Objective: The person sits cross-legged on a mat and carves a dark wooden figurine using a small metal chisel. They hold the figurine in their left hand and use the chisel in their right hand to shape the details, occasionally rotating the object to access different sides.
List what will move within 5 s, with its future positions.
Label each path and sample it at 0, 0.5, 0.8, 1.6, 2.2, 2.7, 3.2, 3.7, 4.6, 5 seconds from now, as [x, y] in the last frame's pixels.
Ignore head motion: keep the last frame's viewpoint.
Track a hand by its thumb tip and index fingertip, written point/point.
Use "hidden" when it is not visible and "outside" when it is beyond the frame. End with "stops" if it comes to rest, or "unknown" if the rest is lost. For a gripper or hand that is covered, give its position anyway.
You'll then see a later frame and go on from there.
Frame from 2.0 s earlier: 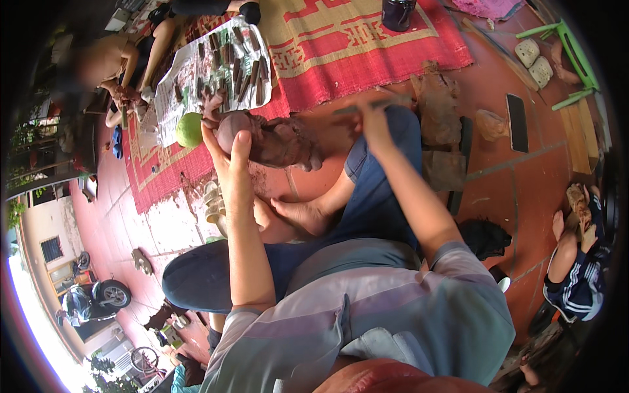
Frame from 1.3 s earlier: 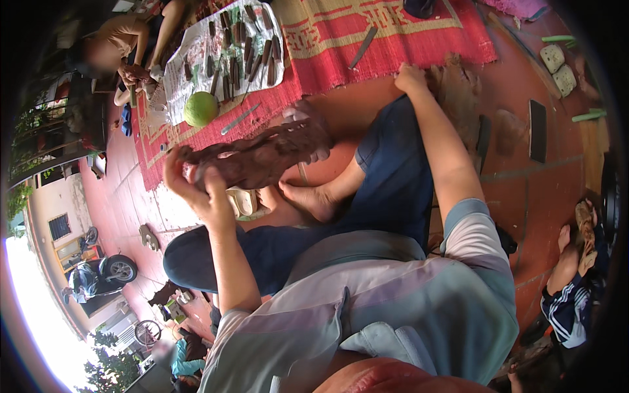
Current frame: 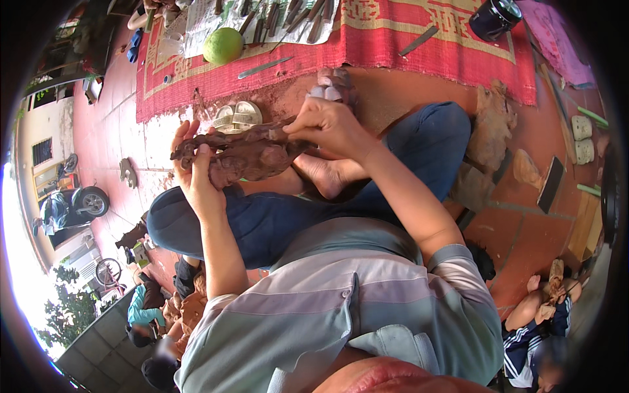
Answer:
dark carved wooden figurine: [260, 152] [263, 152] [268, 151] [271, 148] [301, 182] [301, 175] [296, 178] stops
small slim brown carving tool: [287, 132] [298, 120] [319, 100] [332, 99] [348, 143] [352, 136] [352, 131] [340, 123] [320, 148] [325, 142]
left hand: [204, 146]/[185, 123] [204, 154]/[186, 134] [203, 162]/[186, 143] [213, 161]/[187, 138] [278, 240]/[252, 229] [268, 235]/[240, 223] [254, 232]/[222, 214] [250, 230]/[216, 211] [245, 231]/[212, 212] [241, 230]/[209, 209]
right hand: [300, 133]/[296, 123] [315, 119]/[314, 113] [330, 109]/[329, 103] [339, 104]/[340, 100] [354, 147]/[351, 142] [346, 148]/[346, 143] [353, 128]/[350, 124] [344, 134]/[339, 122] [342, 152]/[329, 140] [334, 147]/[334, 140]

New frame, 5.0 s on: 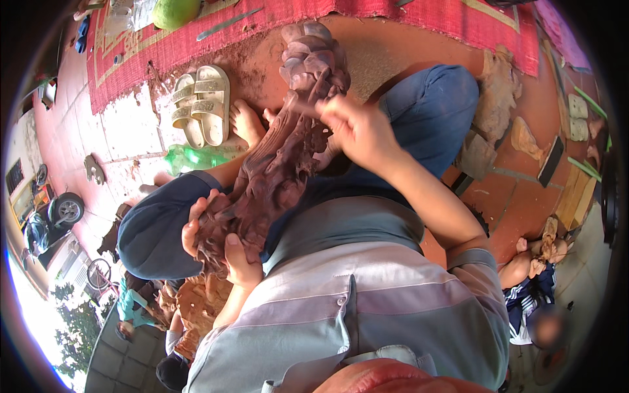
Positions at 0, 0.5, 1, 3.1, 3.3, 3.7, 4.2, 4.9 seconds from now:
dark carved wooden figurine: [279, 157] [267, 169] [270, 166] hidden [288, 171] [286, 172] [281, 166] [271, 165]
small slim brown carving tool: [312, 110] [278, 123] [313, 84] [330, 111] [322, 108] [314, 122] [335, 77] [302, 82]
right hand: [325, 116]/[323, 107] [303, 129]/[295, 116] [318, 109]/[306, 97] [336, 120]/[338, 116] [334, 116]/[337, 112] [332, 128]/[331, 121] [334, 90]/[335, 85] [307, 94]/[306, 91]

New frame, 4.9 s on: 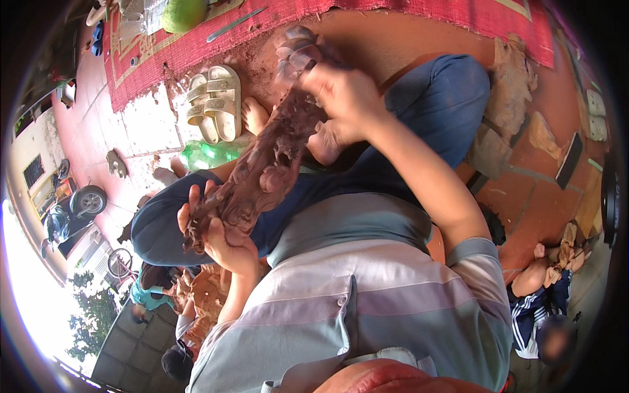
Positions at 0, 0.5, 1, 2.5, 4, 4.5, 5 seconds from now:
dark carved wooden figurine: [272, 155] [276, 151] [276, 161] [289, 156] [289, 161] [293, 163] [303, 159]
small slim brown carving tool: [306, 76] [314, 59] [294, 143] [337, 132] [369, 98] [344, 168] [375, 101]
left hand: [213, 223]/[185, 201] [222, 223]/[195, 199] [247, 231]/[209, 220] [282, 264]/[266, 242] [299, 266]/[300, 259] [302, 277]/[302, 263] [304, 281]/[307, 264]
right hand: [310, 88]/[309, 85] [316, 66]/[320, 67] [316, 139]/[315, 132] [357, 122]/[351, 119] [375, 105]/[377, 101] [360, 152]/[362, 150] [383, 104]/[385, 100]

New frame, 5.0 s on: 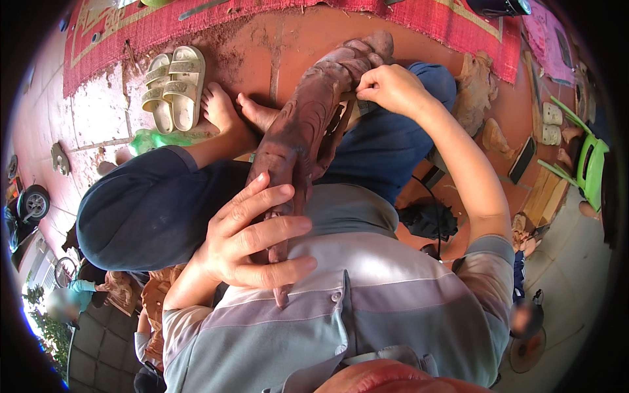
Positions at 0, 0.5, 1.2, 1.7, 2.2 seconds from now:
small slim brown carving tool: [351, 96] [326, 150] [334, 129] [350, 96] [323, 136]
left hand: [299, 276]/[306, 257] [293, 271]/[298, 256] [293, 272]/[300, 257] [292, 264]/[298, 254] [284, 252]/[289, 252]
right hand: [360, 99]/[361, 96] [346, 142]/[344, 136] [350, 124]/[349, 123] [357, 104]/[357, 102] [349, 140]/[346, 130]

